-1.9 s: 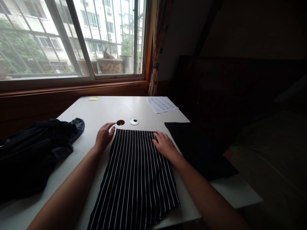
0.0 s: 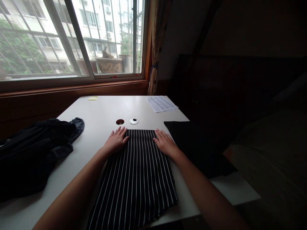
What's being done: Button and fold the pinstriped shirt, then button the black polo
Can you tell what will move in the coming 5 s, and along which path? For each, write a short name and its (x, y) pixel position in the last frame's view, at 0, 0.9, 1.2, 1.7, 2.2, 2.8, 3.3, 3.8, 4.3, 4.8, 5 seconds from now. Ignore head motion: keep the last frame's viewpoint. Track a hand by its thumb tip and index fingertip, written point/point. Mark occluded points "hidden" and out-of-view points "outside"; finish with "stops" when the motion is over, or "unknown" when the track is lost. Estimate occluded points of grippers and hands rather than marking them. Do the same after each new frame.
black pinstriped shirt: (135, 171) (135, 171) (135, 169) (136, 167) (141, 169) (190, 154) (190, 141) (191, 141) (200, 145) (201, 147) (200, 152)
right hand: (154, 139)/(155, 131) (157, 138)/(160, 130) (156, 139)/(159, 132) (157, 141)/(162, 131) (163, 161)/(159, 148) (204, 135)/(197, 121) (208, 131)/(207, 125) (211, 140)/(209, 134) (223, 139)/(222, 135) (225, 143)/(224, 140) (225, 150)/(225, 145)

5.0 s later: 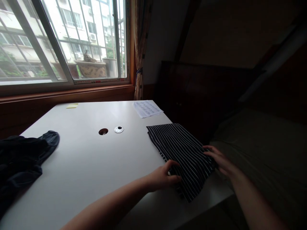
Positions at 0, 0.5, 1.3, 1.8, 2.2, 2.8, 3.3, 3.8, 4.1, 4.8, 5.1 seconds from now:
left hand: (181, 177)/(178, 165) (154, 130)/(147, 125) (155, 125)/(153, 124) (160, 134)/(151, 124) (158, 134)/(151, 125) (156, 129)/(150, 120) (159, 148)/(168, 145) (157, 142)/(164, 138) (153, 142)/(162, 137) (129, 151)/(133, 141) (114, 165)/(121, 155)
right hand: (204, 151)/(203, 147) (200, 147)/(200, 143) (205, 153)/(208, 145) (209, 155)/(214, 145) (207, 141)/(208, 139) (188, 127)/(188, 126) (180, 182)/(174, 165) (197, 185)/(184, 176) (193, 194)/(182, 184) (150, 133)/(152, 124) (146, 142)/(146, 134)

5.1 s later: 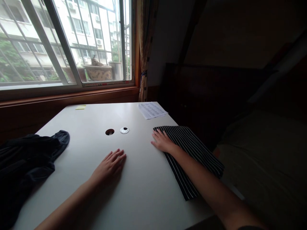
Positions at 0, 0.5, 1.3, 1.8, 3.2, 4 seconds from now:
right hand: (152, 143)/(151, 136) (181, 190)/(174, 172) (188, 196)/(177, 188) (184, 173)/(183, 158) (153, 135)/(155, 129) (204, 163)/(206, 154)

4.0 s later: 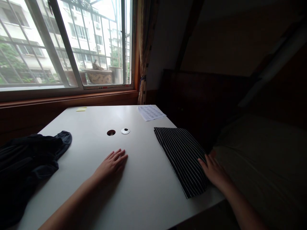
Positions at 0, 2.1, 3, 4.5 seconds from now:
black polo shirt: (13, 176) outside (117, 175) (140, 185)
left hand: (123, 164)/(128, 156) outside (98, 127)/(103, 130) (130, 189)/(132, 182)

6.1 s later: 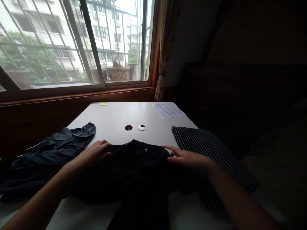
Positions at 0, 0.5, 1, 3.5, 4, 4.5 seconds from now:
black polo shirt: (137, 180) (138, 172) (135, 159) (133, 179) (131, 183) (130, 183)
left hand: (110, 152)/(113, 147) (114, 137)/(113, 138) (115, 141)/(118, 142) (84, 222)/(99, 213) unknown
right hand: (170, 160)/(164, 147) (165, 149)/(155, 136) (156, 153)/(161, 156) (179, 138)/(177, 140) (178, 152)/(176, 154) (160, 143)/(157, 140)

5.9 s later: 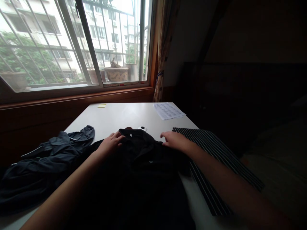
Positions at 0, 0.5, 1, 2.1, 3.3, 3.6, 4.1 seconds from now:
left hand: (121, 143)/(125, 138) (128, 140)/(129, 139) (128, 140)/(129, 138) (131, 155)/(133, 152) (131, 160)/(131, 161) stops
right hand: (165, 144)/(161, 138) (146, 137)/(143, 136) (141, 142)/(139, 140) (145, 141)/(144, 140) (137, 159)/(137, 156) stops

